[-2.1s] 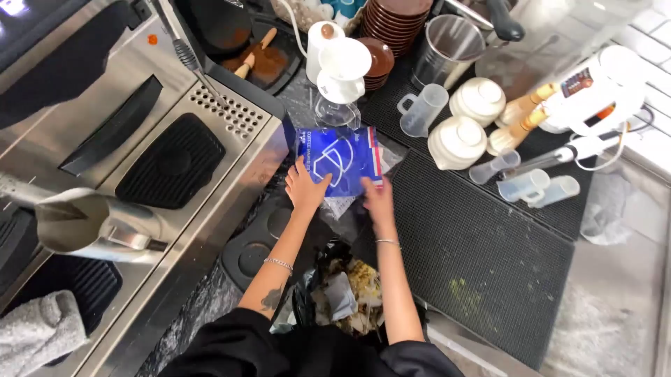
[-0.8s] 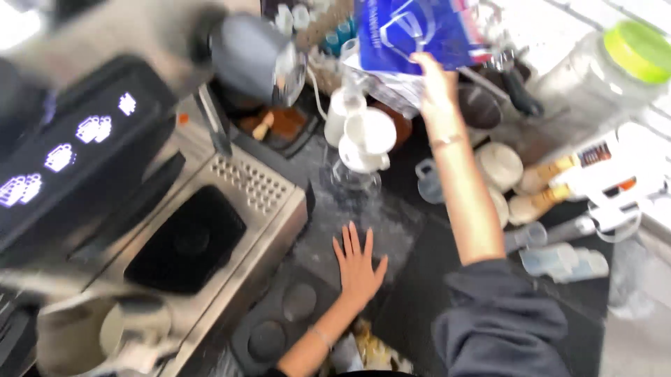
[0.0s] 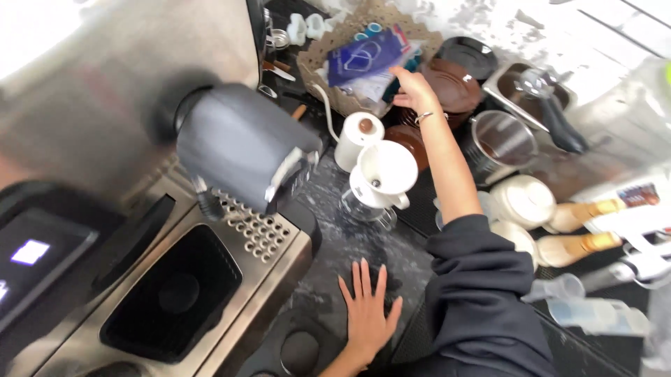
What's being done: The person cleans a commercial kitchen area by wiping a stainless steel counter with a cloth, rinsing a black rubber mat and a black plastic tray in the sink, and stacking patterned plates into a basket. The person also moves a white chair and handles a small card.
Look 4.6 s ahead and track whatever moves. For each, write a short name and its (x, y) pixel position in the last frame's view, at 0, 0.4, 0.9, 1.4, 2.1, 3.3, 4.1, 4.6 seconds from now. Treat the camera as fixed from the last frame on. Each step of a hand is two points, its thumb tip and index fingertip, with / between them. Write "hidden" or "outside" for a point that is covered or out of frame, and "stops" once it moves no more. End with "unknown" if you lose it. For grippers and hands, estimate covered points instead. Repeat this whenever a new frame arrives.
left hand: (402, 297)/(385, 267) (402, 316)/(383, 286) (383, 370)/(381, 354) outside outside outside outside outside
right hand: (389, 66)/(404, 77) (478, 263)/(482, 224) outside outside outside outside outside outside

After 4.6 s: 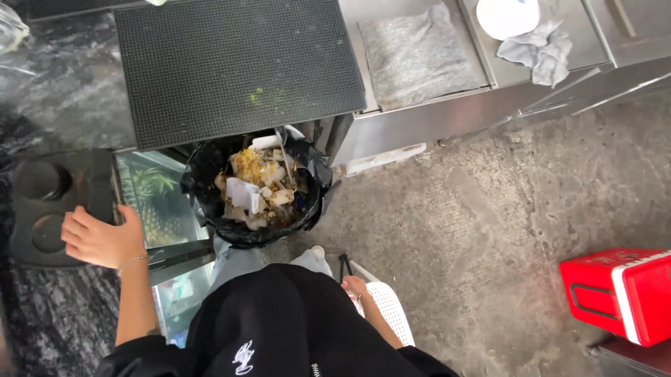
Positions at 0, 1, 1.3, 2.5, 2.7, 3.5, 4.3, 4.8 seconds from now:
white perforated plastic chair: (388, 314) (388, 314) (388, 314) (388, 314) (388, 314) (388, 314) (388, 314) outside
black metal spindle-back chair: (345, 268) hidden hidden outside outside outside outside outside
left hand: (114, 209)/(80, 210) (190, 234)/(211, 232) (258, 277)/(254, 278) (322, 302)/(322, 302) (359, 328)/(359, 326) (381, 286)/(381, 287) outside outside
right hand: (346, 280)/(344, 284) (341, 181)/(340, 181) (361, 172)/(361, 173) (418, 276)/(419, 288) (508, 292)/(509, 286) (301, 194)/(291, 198) outside outside

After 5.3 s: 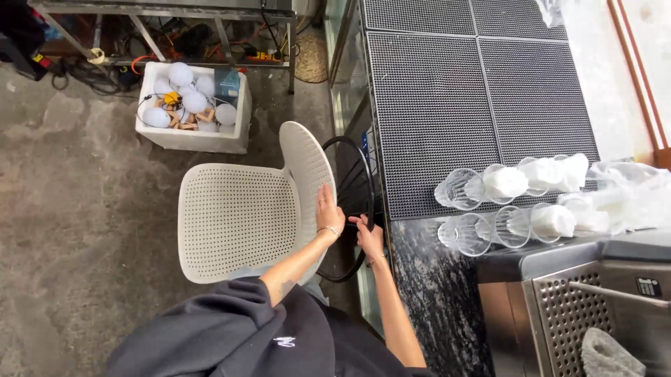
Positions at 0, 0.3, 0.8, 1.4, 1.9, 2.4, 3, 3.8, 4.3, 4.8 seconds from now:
white perforated plastic chair: (267, 213) (266, 210) (270, 206) (264, 206) (246, 202) (252, 197) (255, 194) (254, 194) (250, 187) (261, 171)
black metal spindle-back chair: (351, 199) (353, 186) (354, 193) (338, 189) (330, 155) (341, 163) (342, 171) (346, 181) (348, 175) (350, 156)
left hand: (336, 210)/(325, 185) (331, 206)/(321, 181) (336, 217)/(329, 192) (325, 222)/(306, 195) (317, 212)/(288, 188) (321, 193)/(295, 175) (286, 233)/(277, 238) (289, 249)/(288, 244) (309, 206)/(301, 182) (319, 194)/(320, 174)
right hand: (359, 222)/(359, 214) (362, 210)/(354, 208) (361, 227)/(364, 218) (351, 247)/(354, 220) (361, 201)/(366, 183) (368, 215)/(368, 205) (366, 222)/(368, 216) (354, 231)/(355, 226) (352, 221)/(350, 220) (346, 200)/(349, 201)

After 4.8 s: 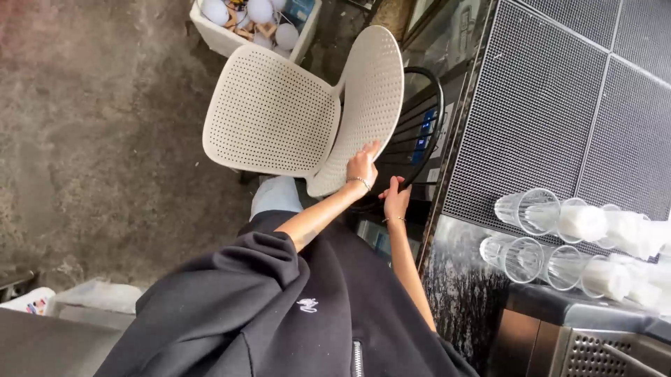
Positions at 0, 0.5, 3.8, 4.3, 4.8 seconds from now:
black metal spindle-back chair: (414, 134) (420, 128) (293, 225) stops
trash bin with black liner: hidden hidden (257, 278) (271, 255) (289, 259)
left hand: (370, 161)/(379, 142) (379, 176)/(375, 151) (223, 237)/(237, 216) (216, 233)/(216, 211) (158, 204)/(163, 205)

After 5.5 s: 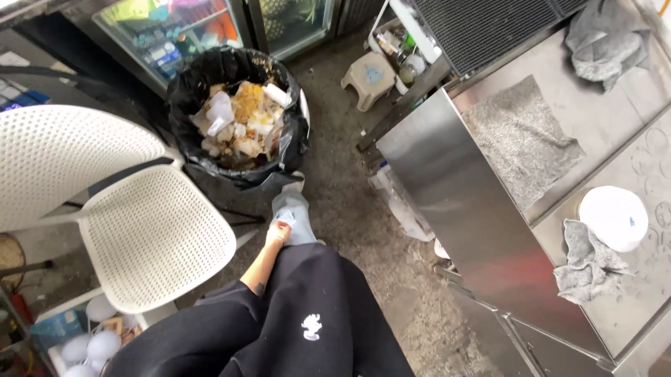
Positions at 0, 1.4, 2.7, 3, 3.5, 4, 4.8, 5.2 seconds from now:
stack of blue-striped white plates: (613, 218) (613, 218) (626, 223) (631, 224) (631, 225) (663, 233) outside outside
left hand: (289, 228)/(287, 227) (536, 209)/(529, 214) (660, 206)/(609, 195) outside/(620, 197) outside/(630, 204) outside outside outside
right hand: (389, 335)/(391, 332) (592, 251)/(596, 247) (663, 235)/(652, 242) (665, 237)/(653, 244) (667, 239)/(652, 245) outside/(660, 240) outside outside

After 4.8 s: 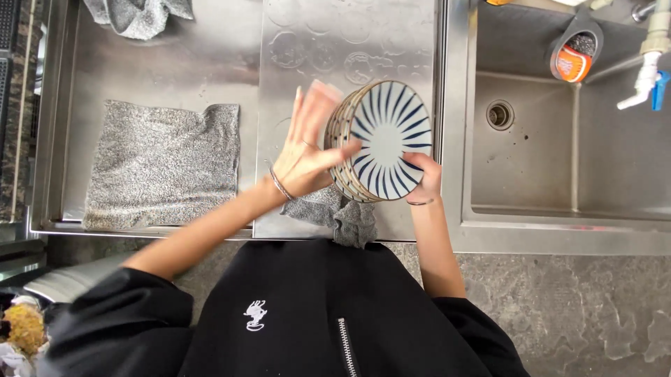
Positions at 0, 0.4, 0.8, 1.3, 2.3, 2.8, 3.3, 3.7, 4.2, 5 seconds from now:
stack of blue-striped white plates: (383, 141) (391, 175) (392, 254) outside outside outside outside outside outside outside
left hand: (339, 153)/(359, 148) (349, 213)/(349, 135) (378, 252)/(368, 199) outside/(462, 376) outside outside outside outside outside outside
right hand: (399, 155)/(403, 125) (408, 191)/(432, 156) (391, 274)/(445, 255) outside outside outside outside outside outside outside

